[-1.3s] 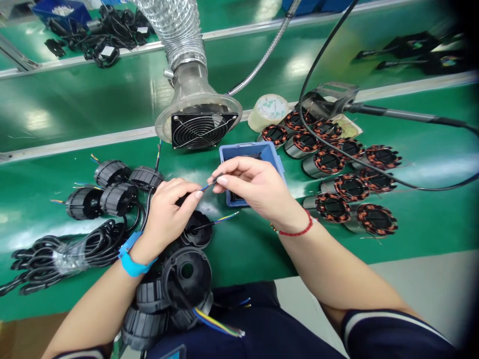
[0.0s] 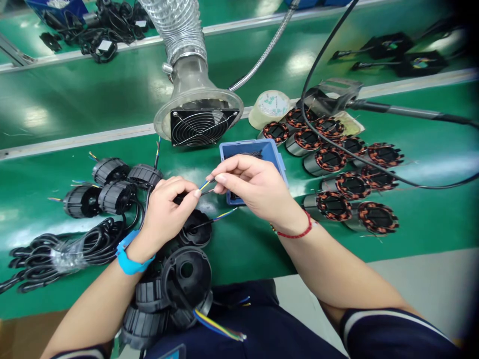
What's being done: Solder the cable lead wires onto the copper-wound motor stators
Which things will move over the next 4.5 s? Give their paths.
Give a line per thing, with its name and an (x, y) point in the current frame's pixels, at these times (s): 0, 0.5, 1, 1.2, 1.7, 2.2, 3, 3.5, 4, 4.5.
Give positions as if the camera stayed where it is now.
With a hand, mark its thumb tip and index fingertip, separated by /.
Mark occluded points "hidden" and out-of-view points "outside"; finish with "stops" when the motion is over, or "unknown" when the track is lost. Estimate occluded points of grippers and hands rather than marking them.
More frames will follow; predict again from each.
black motor end cap with cable and lead wires: (182, 199) (181, 199) (181, 199) (181, 200) (180, 200) (181, 200) (179, 198) (172, 196) (165, 192) (165, 192)
black motor end cap with cable and lead wires: (197, 228) (197, 228) (197, 228) (197, 228) (197, 228) (197, 228) (197, 228) (197, 228) (198, 225) (194, 206)
small black heat-shrink sleeve: (212, 181) (211, 178) (211, 178) (211, 180) (213, 180) (207, 189) hidden hidden hidden hidden
left hand: (197, 190)/(198, 199) (196, 190)/(199, 199) (197, 190)/(198, 199) (197, 190)/(199, 199) (197, 190)/(198, 200) (197, 190)/(198, 197) (188, 193)/(192, 175) (175, 184)/(174, 165) (210, 217)/(214, 211) (198, 196)/(205, 190)
right hand: (212, 177)/(213, 177) (212, 176)/(212, 176) (214, 176)/(209, 175) (208, 180)/(209, 182) (212, 174)/(217, 177) (203, 185)/(211, 190) (203, 191)/(201, 186) (214, 176)/(212, 160) (230, 171)/(227, 171) (235, 158)/(230, 163)

